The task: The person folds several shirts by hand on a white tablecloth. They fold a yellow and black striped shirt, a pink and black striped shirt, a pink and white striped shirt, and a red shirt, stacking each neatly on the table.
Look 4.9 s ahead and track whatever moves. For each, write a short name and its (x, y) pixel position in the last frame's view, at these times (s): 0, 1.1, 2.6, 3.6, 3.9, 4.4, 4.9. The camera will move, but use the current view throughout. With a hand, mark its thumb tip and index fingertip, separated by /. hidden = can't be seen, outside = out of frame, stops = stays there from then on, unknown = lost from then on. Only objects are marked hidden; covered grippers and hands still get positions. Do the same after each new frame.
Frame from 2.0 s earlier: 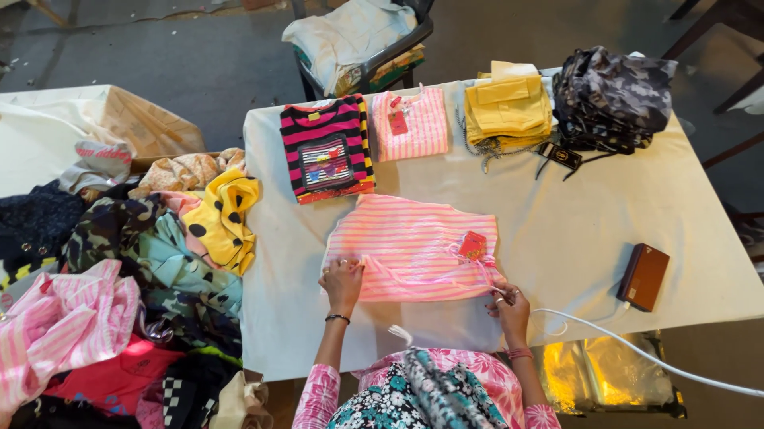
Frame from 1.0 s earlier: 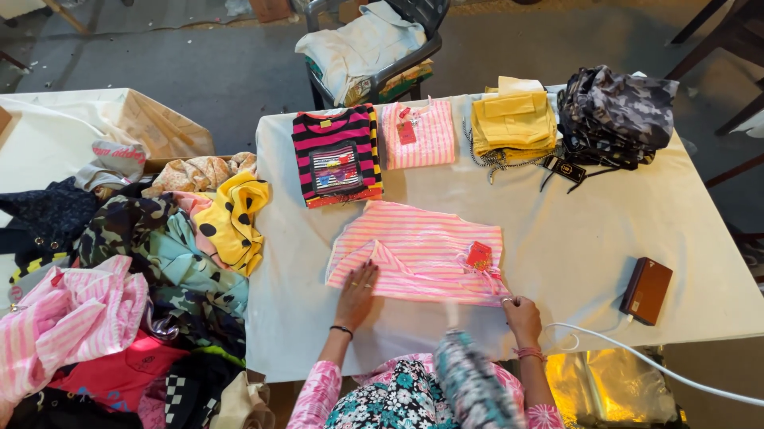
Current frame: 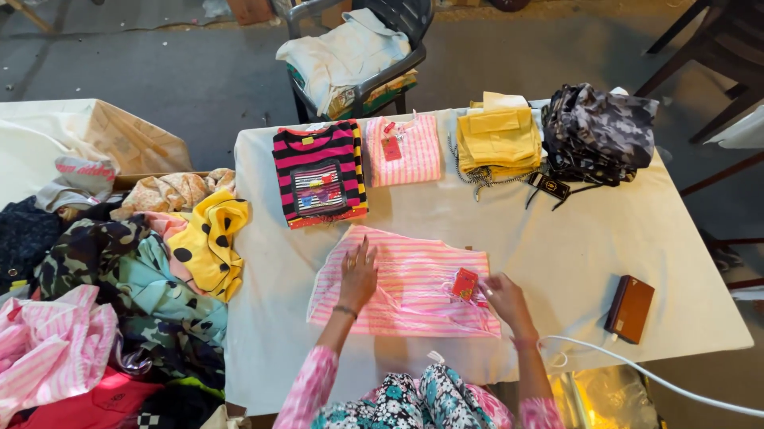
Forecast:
pink and white striped shirt: (406, 284) (401, 302) (401, 307) (398, 308) (393, 304) (354, 311) (343, 308)
left hand: (377, 268)/(375, 246) (365, 317)/(367, 311) (372, 303)/(343, 283) (482, 339)/(482, 330) (467, 337)/(465, 331) (316, 323)/(318, 321) (298, 323)/(301, 327)
right hand: (483, 288)/(488, 281) (481, 285)/(475, 276) (469, 285)/(468, 269) (484, 280)/(488, 280) (476, 266)/(483, 268) (332, 263)/(339, 256) (304, 270)/(309, 268)

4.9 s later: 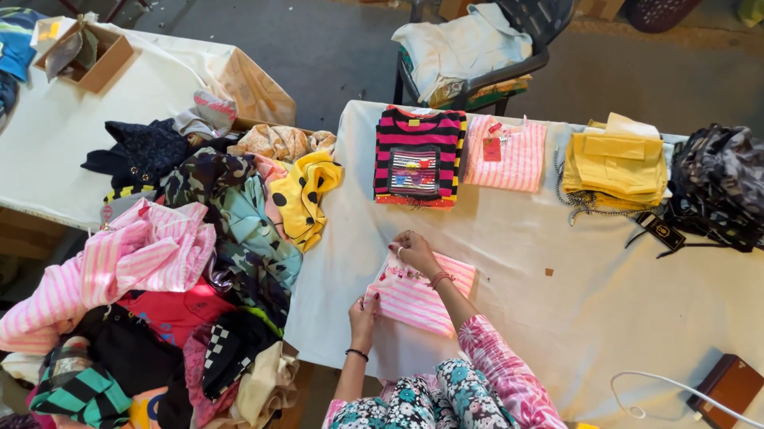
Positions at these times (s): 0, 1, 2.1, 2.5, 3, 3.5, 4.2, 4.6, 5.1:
pink and white striped shirt: (421, 292) (464, 318) (474, 318) (474, 319) (478, 318) (474, 315) (530, 252) (560, 116) (526, 130)
left hand: (376, 293)/(377, 297) (426, 321)/(417, 315) (426, 289)/(419, 280) (429, 297)/(422, 286) (465, 342)/(454, 305) (436, 337)/(416, 324) (486, 272)/(465, 241) (516, 144)/(503, 121) (483, 171)/(473, 167)
right hand: (394, 245)/(398, 244) (486, 334)/(497, 334) (501, 289)/(513, 278) (498, 294)/(512, 281) (466, 328)/(480, 294) (492, 326)/(500, 321) (546, 281)/(545, 269) (577, 152)/(583, 140) (541, 175)/(545, 170)

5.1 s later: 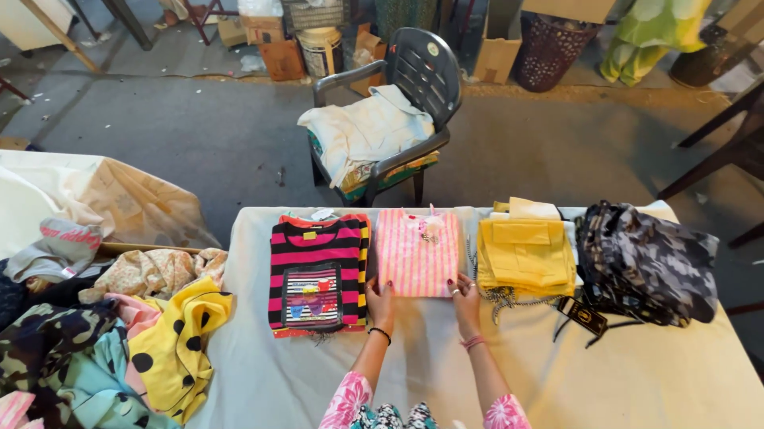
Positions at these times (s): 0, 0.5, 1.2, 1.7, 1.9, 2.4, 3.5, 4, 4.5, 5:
pink and white striped shirt: (418, 254) (413, 278) stops
left hand: (390, 280)/(380, 274) outside/(372, 414) outside outside outside outside outside outside outside (241, 412)/(232, 399)
right hand: (451, 281)/(456, 272) (413, 423)/(418, 391) outside outside outside outside outside outside outside (540, 404)/(537, 387)

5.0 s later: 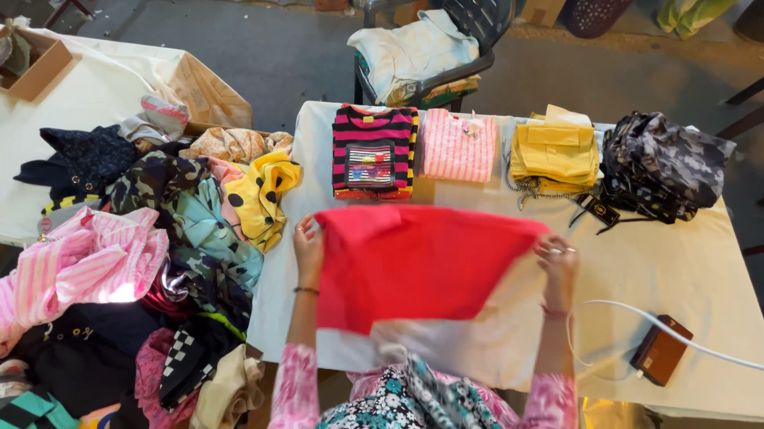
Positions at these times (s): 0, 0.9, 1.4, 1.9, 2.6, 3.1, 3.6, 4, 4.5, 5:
red shirt: (418, 265) (401, 250) (407, 273) (412, 271) (411, 272) (412, 263) (406, 260) (409, 257) (408, 266) (409, 270)
left hand: (323, 232)/(314, 226) (325, 285)/(324, 286) (318, 312)/(314, 317) (389, 294)/(382, 273) (388, 287)/(377, 263) (361, 250)/(349, 228) (371, 244)/(360, 232) (359, 219)/(351, 207) (341, 240)/(342, 237) (355, 255)/(349, 239)
right hand: (555, 246)/(553, 238) (473, 279)/(470, 275) (500, 324)/(511, 321) (438, 312)/(442, 284) (467, 281)/(471, 261) (481, 236)/(494, 215) (452, 227)/(458, 206) (475, 215)/(481, 195) (492, 241)/(488, 234) (482, 258)/(482, 245)

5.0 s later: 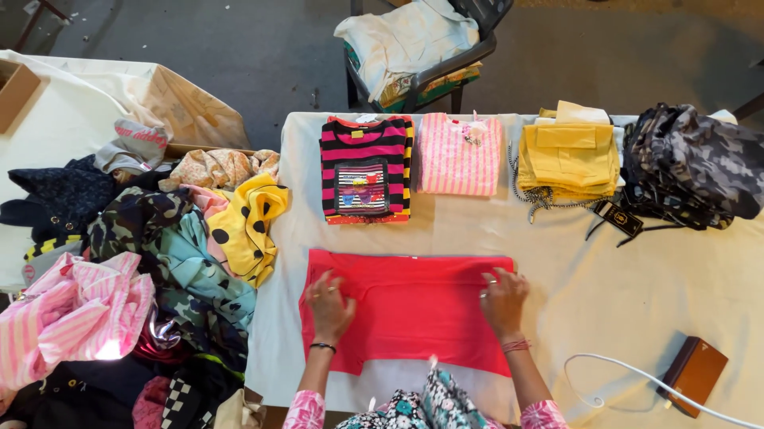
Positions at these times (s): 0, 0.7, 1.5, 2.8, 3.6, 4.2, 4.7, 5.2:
red shirt: (408, 310) (404, 310) (406, 309) (409, 311) (404, 318) (398, 322) (403, 304) (406, 303)
left hand: (349, 296)/(341, 279) (300, 241)/(298, 240) (353, 273)/(338, 251) (334, 274)/(313, 255) (333, 310)/(308, 290) (310, 367)/(287, 356) (305, 326)/(308, 342) (311, 319)/(320, 315)
right hand: (488, 289)/(487, 275) (440, 280)/(443, 256) (464, 271)/(476, 252) (452, 281)/(459, 256) (478, 303)/(491, 278) (498, 372)/(518, 363) (515, 346)/(504, 350) (518, 343)/(507, 337)

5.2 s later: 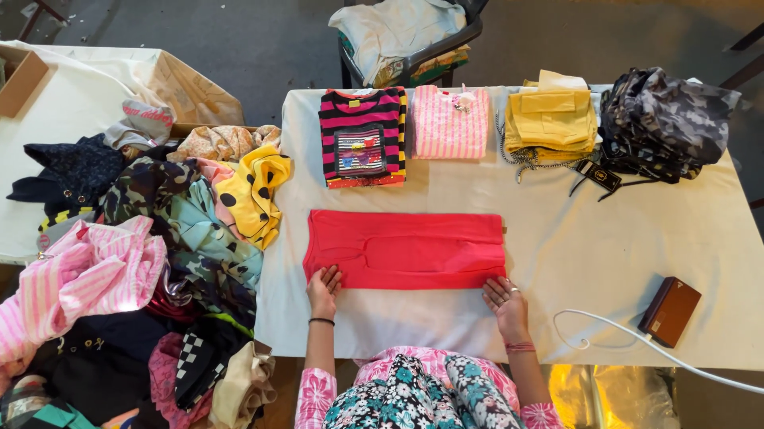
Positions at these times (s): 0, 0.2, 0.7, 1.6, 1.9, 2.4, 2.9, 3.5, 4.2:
left hand: (318, 269)/(326, 266) (357, 272)/(354, 268) (378, 282)/(375, 266) (466, 299)/(480, 283) (445, 293)/(444, 279) (346, 267)/(345, 258) (332, 261)/(324, 260) (367, 270)/(351, 246) (362, 262)/(349, 235)
right hand: (508, 280)/(498, 277) (482, 279)/(486, 267) (485, 280)/(488, 267) (501, 309)/(498, 297) (501, 294)/(501, 282) (496, 285)/(501, 277) (493, 277)/(503, 275) (467, 270)/(485, 249) (459, 244)/(479, 224)

